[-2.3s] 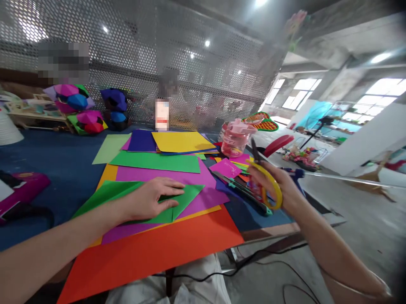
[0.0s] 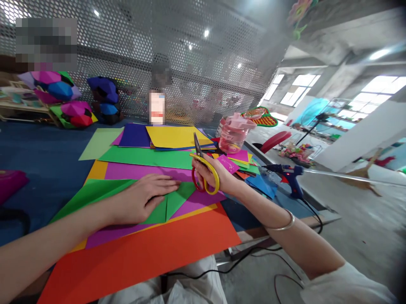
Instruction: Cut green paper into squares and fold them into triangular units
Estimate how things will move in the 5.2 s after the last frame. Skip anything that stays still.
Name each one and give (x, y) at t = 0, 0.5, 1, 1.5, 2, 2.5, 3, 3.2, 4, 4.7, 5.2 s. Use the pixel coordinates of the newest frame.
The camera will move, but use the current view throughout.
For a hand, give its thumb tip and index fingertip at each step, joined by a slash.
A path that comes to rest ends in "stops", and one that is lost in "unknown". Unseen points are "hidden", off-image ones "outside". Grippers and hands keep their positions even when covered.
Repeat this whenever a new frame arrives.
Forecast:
yellow and red handled scissors: (202, 165) (213, 158) (224, 156) (220, 164) stops
folded green paper: (124, 196) (124, 196) (124, 196) (124, 196) (124, 196) (146, 190) (169, 175) (170, 164) (165, 166) (167, 163) (169, 151)
green and black utility knife: (244, 181) (244, 181) (244, 181) (244, 190) (248, 183) (250, 179) stops
left hand: (165, 195)/(180, 189) (164, 196)/(182, 189) (164, 196)/(181, 189) (165, 196)/(181, 189) (165, 196)/(182, 189) (163, 196)/(175, 176) (166, 198)/(174, 187) (159, 182)/(166, 185) (160, 188)/(144, 198) (147, 159)/(140, 152) (158, 160)/(164, 163)
right hand: (190, 162)/(195, 169) (203, 153)/(206, 159) (221, 161)/(223, 156) (227, 186)/(229, 180) (229, 164)/(230, 160) (177, 202)/(176, 183) (186, 178)/(182, 176) (194, 182)/(181, 176) (179, 185)/(183, 190) (181, 171)/(182, 177) (191, 179)/(180, 185)

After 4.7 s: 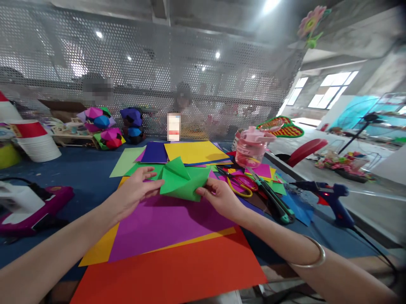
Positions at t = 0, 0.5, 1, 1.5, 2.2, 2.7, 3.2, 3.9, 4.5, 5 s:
folded green paper: (181, 181) (183, 171) (185, 160) (182, 168) (178, 175) (177, 175) (182, 185) (185, 185) (187, 180) (187, 178)
left hand: (164, 177)/(158, 170) (173, 179)/(178, 181) (175, 185)/(178, 195) (183, 198)/(190, 199) (186, 207)/(189, 205) (184, 207)/(187, 201) (185, 216)/(187, 215) (186, 218)/(185, 219) (186, 204)/(183, 216) (190, 204)/(183, 217)
right hand: (195, 190)/(197, 195) (205, 198)/(194, 204) (198, 188)/(200, 188) (196, 189)/(203, 194) (194, 192)/(203, 197) (190, 195)/(194, 191) (198, 185)/(204, 196) (202, 181)/(210, 195) (207, 178)/(212, 193) (207, 177)/(210, 191)

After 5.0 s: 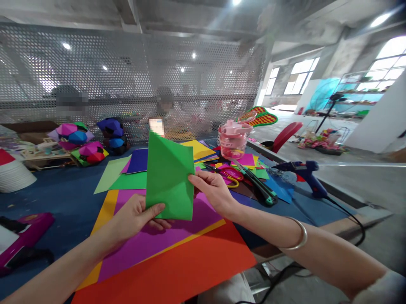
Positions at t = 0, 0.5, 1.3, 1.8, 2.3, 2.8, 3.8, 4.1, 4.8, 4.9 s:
folded green paper: (170, 180) (171, 180) (167, 175) (163, 173) (166, 177) (165, 176) (170, 175) (160, 208) (159, 204) (159, 204)
right hand: (188, 175)/(194, 189) (175, 197)/(189, 208) (172, 215)/(183, 218) (174, 209)/(180, 208) (175, 200)/(185, 205) (176, 199)/(188, 203) (180, 195)/(187, 188) (179, 215)/(186, 206) (220, 175)/(222, 168) (220, 175)/(222, 168)

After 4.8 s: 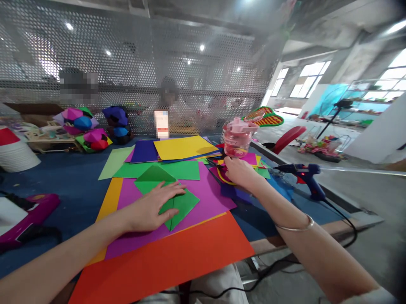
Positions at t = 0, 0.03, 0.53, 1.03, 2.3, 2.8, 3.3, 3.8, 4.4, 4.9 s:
yellow and red handled scissors: (222, 170) (222, 170) (220, 169) (184, 193) (175, 200) (179, 197) (198, 181) (203, 177) (211, 174) (216, 168)
right hand: (223, 172)/(225, 165) (223, 171)/(225, 165) (223, 169)/(220, 162) (176, 183)/(181, 200) (161, 191)/(174, 220) (167, 188)/(179, 218) (188, 172)/(195, 192) (192, 169)/(197, 184) (201, 165)/(206, 177) (213, 168)/(215, 161)

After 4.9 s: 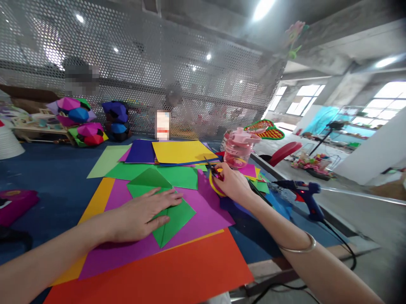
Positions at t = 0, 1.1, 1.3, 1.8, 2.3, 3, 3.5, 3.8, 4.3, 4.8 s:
folded green paper: (160, 203) (159, 202) (160, 203) (159, 204) (159, 205) (160, 204) (160, 204) (160, 204) (160, 204) (146, 208)
green and black utility knife: (259, 194) (236, 193) (227, 209) (221, 218) (213, 229) (215, 236) (211, 237) (211, 241) (209, 242) (202, 236)
left hand: (170, 218)/(184, 201) (168, 219)/(172, 189) (172, 219)/(172, 185) (170, 213)/(174, 208) (175, 223)/(190, 210) (175, 223)/(190, 210) (176, 224)/(191, 210) (176, 225)/(191, 211) (176, 224)/(191, 211) (171, 219)/(171, 206)
right hand: (213, 177)/(214, 169) (239, 202)/(232, 184) (229, 215)/(218, 195) (223, 223)/(209, 205) (225, 237)/(206, 220) (222, 241)/(202, 223) (218, 243)/(198, 224) (218, 245)/(198, 227) (220, 251)/(199, 231) (207, 243)/(192, 223)

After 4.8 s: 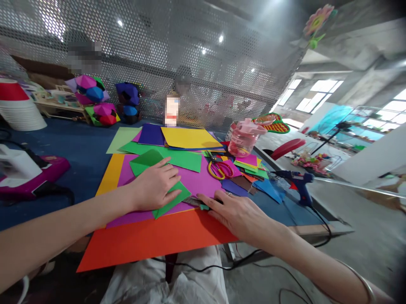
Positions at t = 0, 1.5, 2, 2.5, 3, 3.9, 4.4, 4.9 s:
green and black utility knife: (207, 206) (199, 212) (196, 214) (192, 216) (187, 216) (186, 230) (243, 174) (252, 183)
right hand: (211, 211)/(199, 196) (207, 217)/(192, 202) (205, 220)/(189, 206) (202, 222)/(185, 208) (197, 223)/(181, 208) (198, 232)/(178, 216) (242, 173)/(240, 163) (178, 189)/(192, 197)

